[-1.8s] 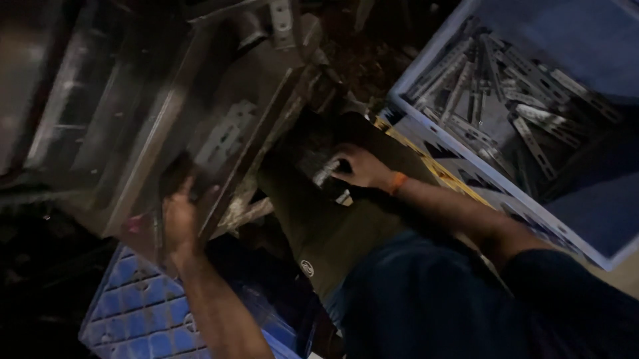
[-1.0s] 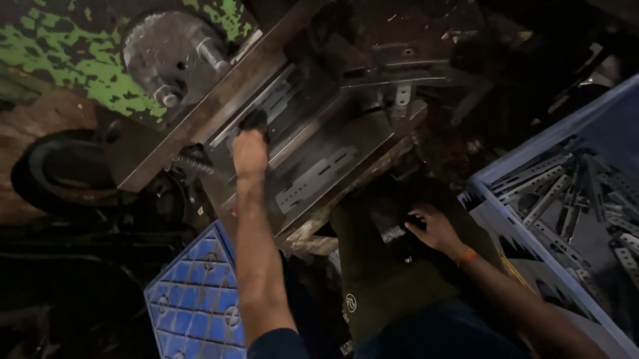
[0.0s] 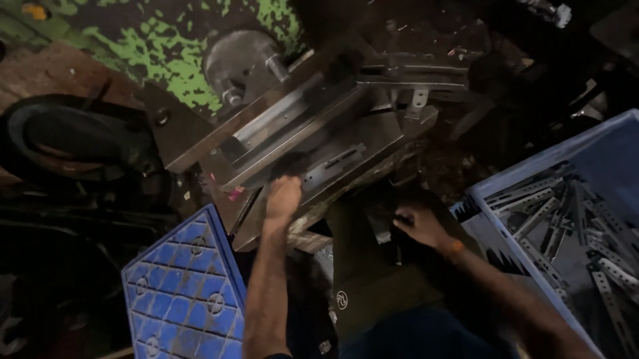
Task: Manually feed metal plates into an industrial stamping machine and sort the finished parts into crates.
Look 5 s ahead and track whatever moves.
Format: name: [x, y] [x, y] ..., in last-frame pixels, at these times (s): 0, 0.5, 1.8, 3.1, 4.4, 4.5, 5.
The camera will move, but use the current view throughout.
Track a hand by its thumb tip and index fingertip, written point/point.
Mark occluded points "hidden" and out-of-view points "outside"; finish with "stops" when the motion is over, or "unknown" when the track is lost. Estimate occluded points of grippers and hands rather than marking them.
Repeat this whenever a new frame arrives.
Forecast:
black handheld plate pickup tool: [290, 167] [290, 176] [280, 169] [268, 179] [276, 174] [275, 180] [284, 196]
slotted metal plate: [275, 118] [275, 118] [427, 213] [304, 172] [389, 159] [342, 160] [264, 153]
slotted metal plate: [327, 167] [309, 183] [264, 106] [312, 163] [399, 159] [353, 155] [274, 154]
slotted metal plate: hidden hidden [318, 169] [300, 187] [257, 137] [257, 137] [257, 132]
slotted metal plate: hidden hidden hidden hidden [309, 172] [305, 178] [303, 188]
left hand: [297, 180]/[296, 185] [301, 190]/[303, 183] [299, 182]/[289, 169] [285, 198]/[286, 183] [287, 195]/[286, 197] [288, 197]/[291, 183] [297, 208]/[294, 211]
right hand: [396, 222]/[399, 212] [307, 146]/[308, 127] [418, 201]/[415, 208] [327, 171]/[318, 151] [384, 167]/[392, 160] [354, 157]/[355, 144] [277, 152]/[268, 143]

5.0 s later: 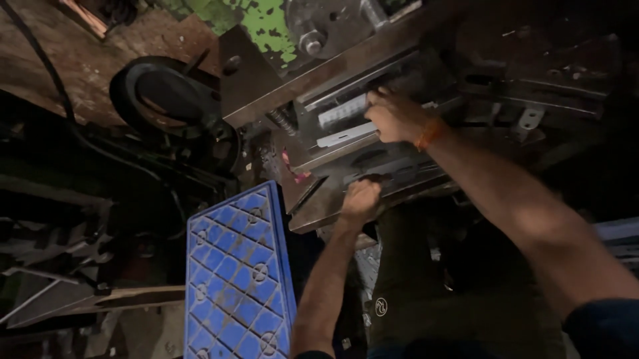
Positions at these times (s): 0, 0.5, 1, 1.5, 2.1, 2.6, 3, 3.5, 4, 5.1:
black handheld plate pickup tool: [369, 177] [353, 80] [377, 151] [370, 159] [367, 166] [374, 171] [382, 159] [360, 160] [343, 161] [392, 115]
slotted metal plate: [364, 131] [514, 211] [512, 231] [518, 214] [374, 127] [496, 238] hidden hidden hidden hidden
slotted metal plate: [364, 134] [524, 217] [521, 235] [526, 215] [376, 129] [486, 244] hidden hidden hidden hidden
slotted metal plate: [354, 108] [534, 221] [525, 237] [537, 214] [375, 122] [492, 236] hidden hidden hidden hidden
slotted metal plate: [394, 175] [369, 78] [366, 103] [366, 103] [364, 102] [504, 204] hidden hidden hidden hidden
slotted metal plate: hidden [410, 162] [410, 162] [410, 162] [410, 162] [410, 162] [410, 162] [390, 163] [383, 137] [390, 97]
left hand: [380, 193]/[377, 195] [354, 97]/[357, 82] [394, 162]/[386, 162] [387, 168]/[382, 167] [387, 175]/[383, 173] [383, 179]/[374, 172] [397, 165]/[387, 164] [362, 179]/[357, 170] [354, 163]/[345, 172] [408, 130]/[400, 114]
right hand: [378, 132]/[371, 122] [524, 218]/[514, 199] [518, 233]/[504, 221] [503, 221]/[503, 203] [399, 132]/[396, 111] [533, 250]/[534, 228] [636, 349]/outside [478, 263]/[483, 248] [476, 263]/[482, 250] [483, 262]/[490, 251]

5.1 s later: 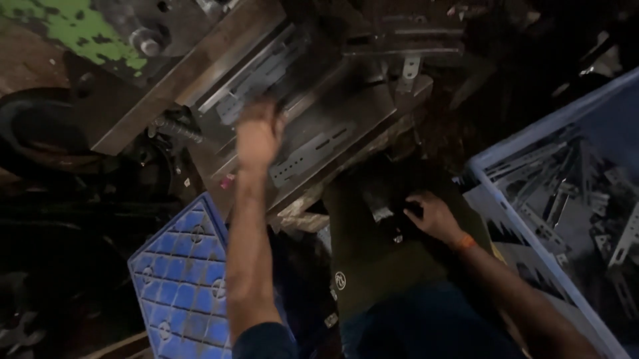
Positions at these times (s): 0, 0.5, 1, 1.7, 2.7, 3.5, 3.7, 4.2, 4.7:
black handheld plate pickup tool: [264, 103] [287, 145] [284, 148] [275, 172] [278, 147] [280, 164] [282, 167] [244, 81] [287, 127]
slotted metal plate: [258, 83] [258, 83] [258, 83] [264, 104] [480, 130] [264, 125] [263, 116] [472, 140] [469, 142]
slotted metal plate: [312, 152] [312, 152] [316, 143] [295, 162] [256, 78] [256, 78] [260, 93] [479, 150] [488, 148]
slotted metal plate: hidden hidden hidden hidden [320, 136] [312, 153] [312, 149] [259, 71] [243, 73]
left hand: [284, 112]/[272, 99] [305, 160]/[295, 147] [297, 163]/[296, 168] [286, 179]/[286, 176] [306, 163]/[290, 149] [292, 172]/[292, 165] [292, 171]/[293, 165] [255, 92]/[252, 89] [304, 136]/[300, 131]
right hand: [405, 211]/[409, 199] [410, 205]/[414, 192] [390, 174]/[391, 160] [298, 115]/[304, 104] [456, 163]/[451, 182] [298, 93]/[276, 74] [293, 84]/[273, 66] [454, 181]/[450, 169] [464, 167]/[455, 171]

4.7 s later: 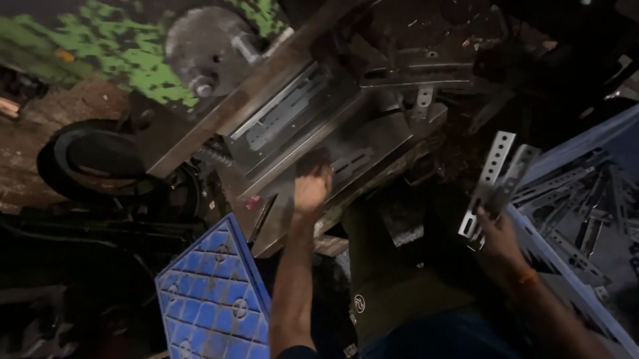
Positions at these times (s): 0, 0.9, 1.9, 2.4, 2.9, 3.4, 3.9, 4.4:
black handheld plate pickup tool: [316, 162] [317, 183] [331, 180] [301, 184] [290, 130] [306, 138] [314, 175] [311, 185]
slotted metal plate: [487, 184] [323, 148] hidden hidden hidden hidden hidden hidden
slotted metal plate: [506, 191] [321, 153] hidden hidden hidden hidden hidden hidden
slotted metal plate: [282, 113] [298, 123] hidden hidden hidden hidden hidden hidden
slotted metal plate: [347, 167] [347, 167] [347, 167] [331, 183] [298, 120] stops
left hand: [330, 171]/[327, 166] [334, 191]/[330, 185] [339, 178]/[336, 173] [303, 197]/[297, 191] [295, 151]/[296, 132] [319, 150]/[314, 150] [325, 194]/[323, 184] [319, 195]/[321, 187]
right hand: [483, 208]/[474, 212] [347, 140]/[337, 125] [619, 292]/outside [437, 245]/[439, 229] [440, 243]/[445, 230] [439, 243]/[442, 232] [443, 237]/[446, 227] [393, 169]/[395, 156]

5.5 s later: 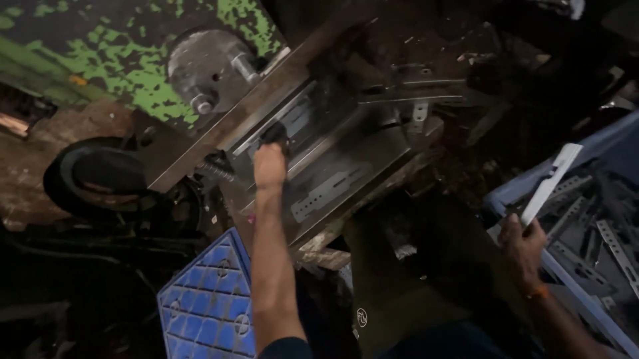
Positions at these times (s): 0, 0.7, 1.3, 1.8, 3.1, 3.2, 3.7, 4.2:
black handheld plate pickup tool: [274, 136] [299, 187] [308, 211] [266, 145] [312, 197] [315, 199] [311, 200] [325, 200]
slotted metal plate: [549, 185] [477, 183] [285, 166] [444, 166] [368, 187] [335, 175] [302, 176] hidden
slotted metal plate: [285, 125] [289, 141] [286, 133] [483, 159] [386, 185] [351, 172] [315, 177] hidden
slotted metal plate: [327, 191] [324, 176] [305, 153] [283, 127] [285, 143] [285, 143] [284, 156] hidden
left hand: [286, 145]/[284, 140] [307, 198]/[306, 194] [317, 218]/[318, 220] [278, 160]/[273, 141] [329, 204]/[323, 195] [328, 204]/[325, 197] [326, 205]/[320, 197] [337, 196]/[331, 200]
right hand: [519, 216]/[508, 213] [468, 198]/[477, 198] [316, 150]/[296, 119] [444, 199]/[447, 190] [409, 180]/[407, 163] [376, 162]/[370, 144] [344, 155]/[336, 147] outside

